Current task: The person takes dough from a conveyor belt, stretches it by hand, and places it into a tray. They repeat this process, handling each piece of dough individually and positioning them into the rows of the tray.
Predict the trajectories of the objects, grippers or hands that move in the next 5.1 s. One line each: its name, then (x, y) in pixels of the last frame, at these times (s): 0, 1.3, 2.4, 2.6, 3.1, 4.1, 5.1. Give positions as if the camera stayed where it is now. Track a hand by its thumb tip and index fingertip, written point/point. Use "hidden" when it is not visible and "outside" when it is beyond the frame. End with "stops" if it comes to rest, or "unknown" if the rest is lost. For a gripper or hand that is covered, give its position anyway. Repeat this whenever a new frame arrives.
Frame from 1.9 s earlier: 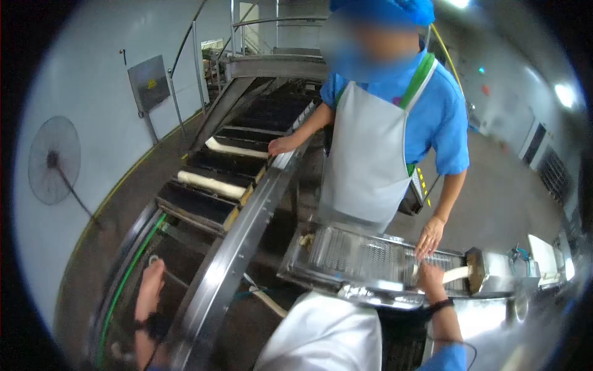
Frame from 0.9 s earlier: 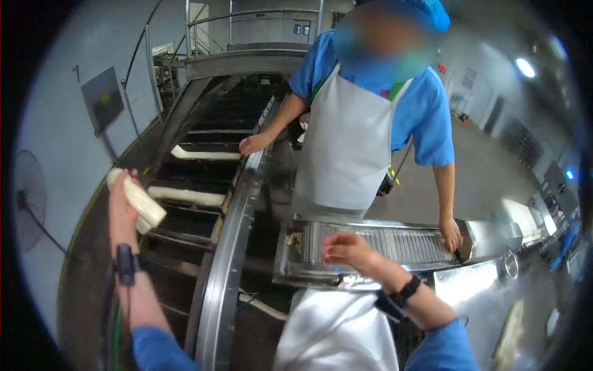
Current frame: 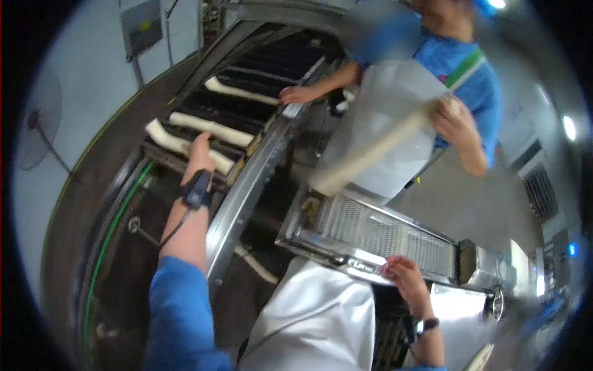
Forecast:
long pale dough strip: (187, 148) (152, 273) stops
long pale dough strip: (257, 264) (257, 264) (257, 264) (257, 264) (257, 264) (266, 271) (389, 279)
left hand: (208, 153)/(202, 138) (252, 157)/(232, 135) (261, 150)/(236, 130) (265, 156)/(239, 130) (291, 294)/(292, 290) (286, 286)/(282, 280) (433, 263)/(437, 259)
right hand: (392, 264)/(390, 260) (393, 207)/(389, 204) (373, 271)/(372, 252) (371, 284)/(368, 271) (379, 326)/(380, 318) (396, 330)/(398, 325) (434, 337)/(430, 319)

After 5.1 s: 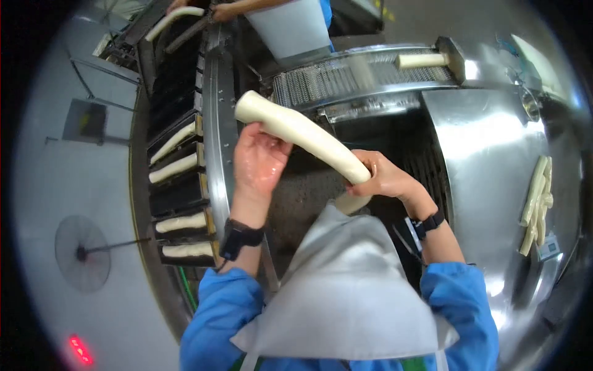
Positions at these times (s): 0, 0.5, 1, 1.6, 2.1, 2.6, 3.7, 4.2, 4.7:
long pale dough strip: (310, 137) (291, 135) (238, 164) (199, 160) (186, 150) (194, 172) (200, 223) hidden hidden
left hand: (254, 124)/(269, 111) (212, 105)/(231, 86) (162, 141)/(179, 115) (150, 152)/(165, 143) (147, 143)/(169, 129) (154, 167)/(167, 153) (203, 216)/(200, 216) (224, 126)/(222, 120) (276, 104)/(276, 98)
right hand: (354, 194)/(341, 170) (335, 156)/(313, 111) (268, 160)/(258, 144) (196, 150)/(192, 143) (175, 122)/(172, 115) (178, 149)/(170, 139) (254, 114)/(253, 113) (313, 109)/(313, 110) (330, 78)/(329, 78)

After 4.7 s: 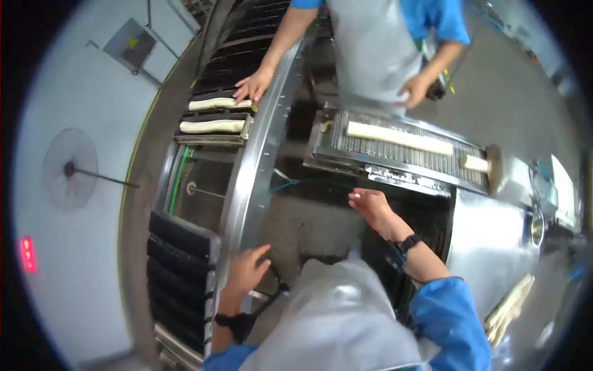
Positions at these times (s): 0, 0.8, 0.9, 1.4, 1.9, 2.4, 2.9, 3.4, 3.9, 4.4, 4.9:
long pale dough strip: (474, 163) (474, 163) (474, 163) (467, 149) (450, 138) (370, 66) (223, 81) (209, 94) (210, 70) (222, 105) (231, 108)
long pale dough strip: hidden hidden hidden hidden hidden hidden (451, 59) (482, 117) (475, 119) (363, 25) (246, 65)
left hand: (268, 262)/(267, 247) (250, 101)/(244, 92) (256, 98)/(247, 90) (256, 115)/(249, 114) (255, 115)/(249, 114) (256, 118)/(249, 117) (247, 114)/(228, 102) (238, 88)/(214, 94) (223, 85)/(225, 64) (199, 85)/(195, 76) (217, 72)/(211, 72)
right hand: (358, 195)/(355, 191) (368, 121)/(366, 118) (402, 133)/(400, 130) (435, 120)/(437, 107) (417, 131)/(420, 120) (361, 25)/(375, 24) (371, 62)/(373, 53) (442, 127)/(449, 116) (444, 129)/(448, 121) (413, 15)/(411, 18) (389, 12)/(380, 9)

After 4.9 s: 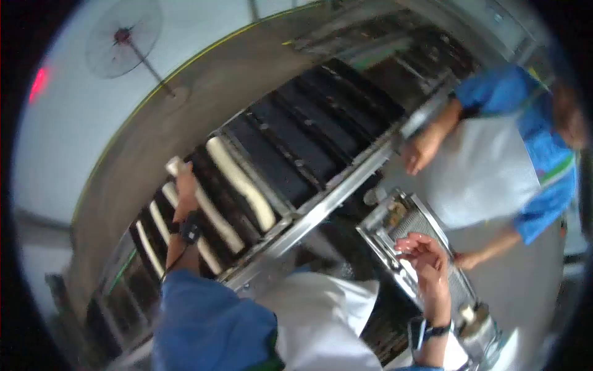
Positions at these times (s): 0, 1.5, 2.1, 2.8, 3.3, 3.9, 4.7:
long pale dough strip: hidden (471, 301) (467, 291) (448, 358) outside (440, 367) outside
long pale dough strip: hidden hidden (477, 329) (477, 329) (477, 329) (477, 329) (459, 292)
left hand: (185, 172)/(183, 163) (395, 179)/(407, 164) (369, 183)/(363, 165) (348, 178)/(340, 164) (333, 168)/(323, 161) (340, 184)/(331, 176) (339, 183)/(332, 174)
right hand: (411, 267)/(409, 240) (433, 319)/(437, 315) (448, 284)/(456, 272) (455, 370)/(457, 366) outside (437, 359)/(449, 354) (442, 271)/(454, 264)

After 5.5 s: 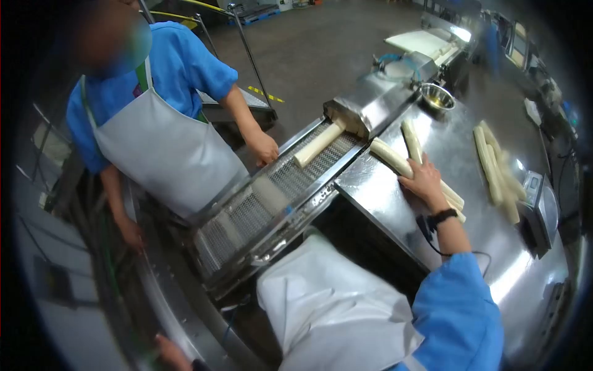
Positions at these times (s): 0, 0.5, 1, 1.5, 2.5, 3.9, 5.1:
long pale dough strip: (415, 152) (400, 154) (427, 171) (414, 165) (400, 178) (85, 322) (118, 337)
long pale dough strip: (408, 172) (395, 170) (418, 175) (403, 166) (392, 176) (115, 265) (149, 358)
long pale dough strip: hidden hidden hidden (337, 127) (337, 127) (337, 127) (83, 281)
left hand: (157, 333)/(162, 339) (159, 337)/(163, 337) (160, 339)/(168, 341) (196, 288)/(182, 280) (191, 329)/(178, 318) (183, 316)/(176, 309) (174, 301)/(169, 295)
right hand: (405, 181)/(412, 159) (400, 170)/(404, 160) (442, 215)/(451, 195) (414, 211)/(423, 184) (406, 217)/(413, 189) (78, 250)/(89, 244) (83, 242)/(79, 207)

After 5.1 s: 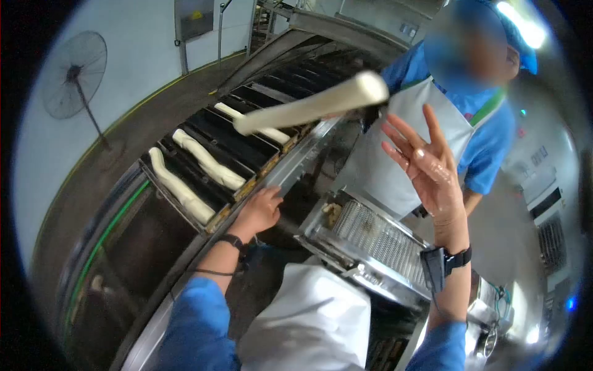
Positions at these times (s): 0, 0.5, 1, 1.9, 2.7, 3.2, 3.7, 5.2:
long pale dough strip: (180, 188) (180, 188) (176, 189) (236, 180) (236, 180) (236, 180) (236, 180) hidden
long pale dough strip: (310, 107) (246, 135) (246, 135) (233, 133) (209, 145) (182, 164) (157, 191) hidden
long pale dough strip: hidden hidden hidden (466, 269) (466, 269) (460, 271) (453, 314) (483, 329)
left hand: (276, 210)/(279, 200) (275, 186)/(276, 171) (172, 172)/(171, 176) (271, 139)/(252, 136) (238, 153)/(217, 149) (215, 181)/(198, 169) (187, 102)/(185, 109) (284, 193)/(291, 182)
right hand: (420, 150)/(420, 110) (431, 282)/(441, 271) (446, 318)/(456, 318) (441, 316)/(452, 317) (442, 283)/(453, 272) (420, 266)/(425, 258) (446, 346)/(460, 344) (445, 329)/(451, 321)

